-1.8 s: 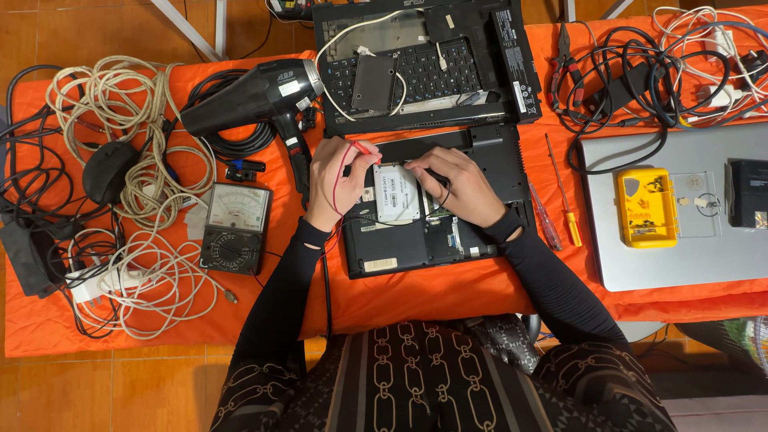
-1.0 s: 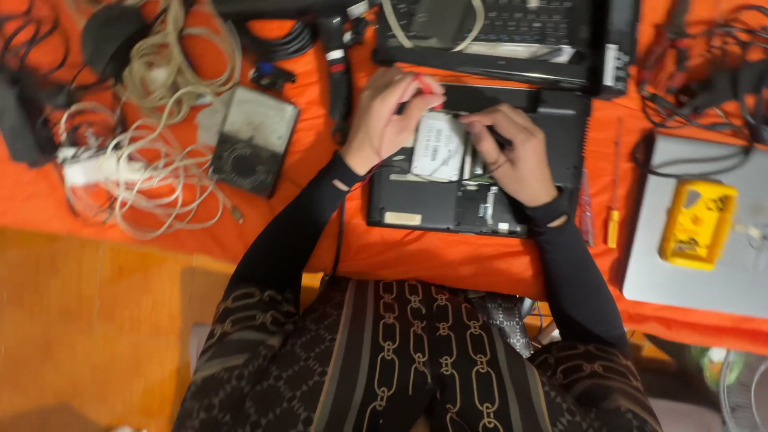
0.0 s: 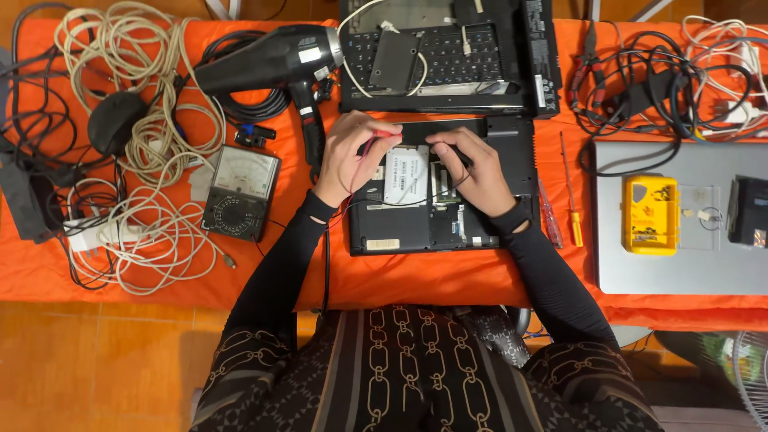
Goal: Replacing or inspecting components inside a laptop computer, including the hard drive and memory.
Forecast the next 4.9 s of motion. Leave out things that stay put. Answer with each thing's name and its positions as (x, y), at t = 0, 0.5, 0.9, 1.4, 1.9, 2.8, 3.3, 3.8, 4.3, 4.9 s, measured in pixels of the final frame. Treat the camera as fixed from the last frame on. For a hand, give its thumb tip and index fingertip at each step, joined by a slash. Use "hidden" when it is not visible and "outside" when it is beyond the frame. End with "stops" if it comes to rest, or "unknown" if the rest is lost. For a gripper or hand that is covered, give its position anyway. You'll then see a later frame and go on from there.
silver solid-state drive: (404, 176) (404, 176) (396, 163) (389, 165) (395, 158) (398, 171) (400, 171) (391, 157) (391, 148) (397, 147)
red multimeter probe: (384, 134) (430, 170) (315, 145) (99, 172) (108, 179) (128, 195) stops
black multimeter probe: (446, 146) (434, 189) (307, 173) (124, 157) (130, 156) (147, 154) stops
left hand: (396, 139)/(393, 134) (422, 169)/(433, 162) (314, 147)/(299, 141) (120, 147)/(100, 151) (186, 160)/(156, 114) (391, 170)/(414, 139) (394, 177)/(404, 123) (386, 166)/(384, 111) (394, 171)/(385, 108) (397, 175)/(390, 111)
right hand: (435, 149)/(430, 141) (431, 160)/(425, 131) (392, 213)/(415, 121) (389, 204)/(395, 138) (395, 199)/(409, 133) (391, 211)/(413, 138) (395, 208)/(411, 140) (398, 192)/(413, 140) (399, 191)/(411, 141) (402, 187)/(422, 131)

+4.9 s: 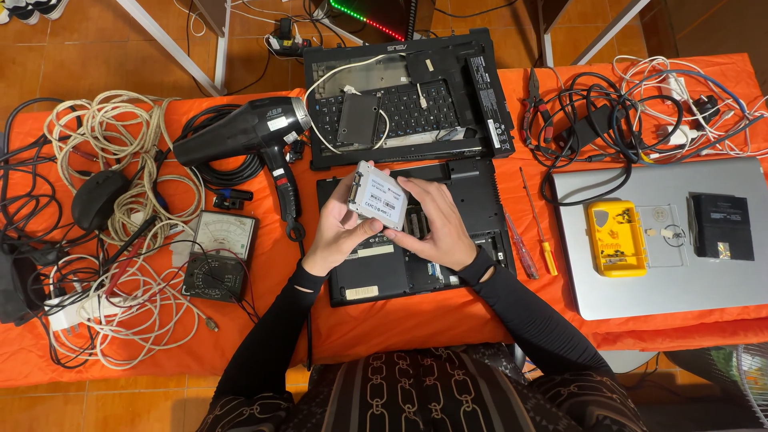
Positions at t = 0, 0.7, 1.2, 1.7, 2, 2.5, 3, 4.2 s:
left hand: (381, 225)/(368, 165) (381, 213)/(384, 189) (374, 201)/(367, 169) (370, 214)/(360, 154) (368, 210)/(363, 168) (370, 217)/(367, 168) (374, 220)/(366, 169) (367, 212)/(376, 179)
right hand: (387, 236)/(400, 181) (390, 230)/(414, 170) (393, 227)/(418, 174) (400, 222)/(393, 202) (398, 226)/(393, 210) (399, 227)/(394, 210) (402, 224)/(396, 207) (387, 228)/(388, 191)

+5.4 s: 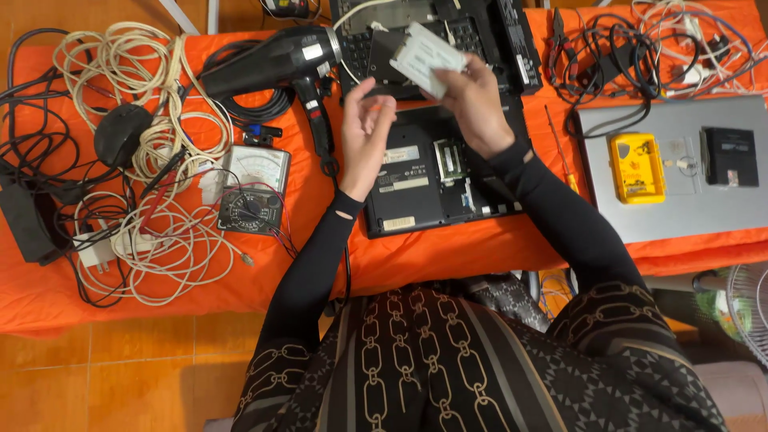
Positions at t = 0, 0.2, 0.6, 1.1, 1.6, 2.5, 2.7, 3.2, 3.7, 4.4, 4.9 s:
silver solid-state drive: (427, 61) (431, 48) hidden hidden hidden outside stops
black hair dryer: (277, 61) (277, 61) (277, 61) (254, 84) (241, 66) (702, 187) (725, 198) (692, 195) (686, 204) (680, 177) (666, 183)
left hand: (391, 106)/(376, 81) (375, 98)/(362, 76) (338, 95)/(330, 81) (329, 100)/(299, 85) (322, 88)/(296, 70) (516, 220)/(511, 207) (459, 180)/(438, 154) (426, 165)/(406, 136) (423, 162)/(404, 134) (415, 186)/(399, 165) (413, 179)/(399, 155)
right hand: (443, 71)/(442, 60) (444, 52)/(446, 50) unknown

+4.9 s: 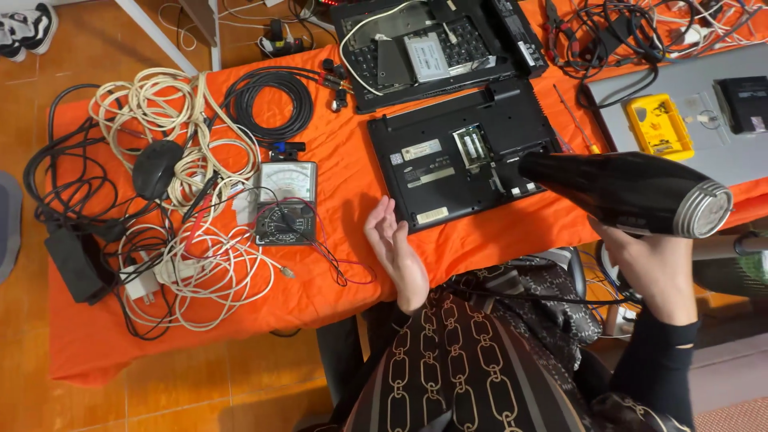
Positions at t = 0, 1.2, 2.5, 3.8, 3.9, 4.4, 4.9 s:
black hair dryer: (636, 192) (610, 197) (613, 196) (659, 199) (653, 201) (650, 201) (632, 199)
right hand: (596, 217)/(603, 213) (570, 219)/(579, 211) (565, 217)/(572, 218) (606, 221)/(620, 213) (605, 220)/(620, 212) (602, 218)/(617, 212) (585, 222)/(596, 215)

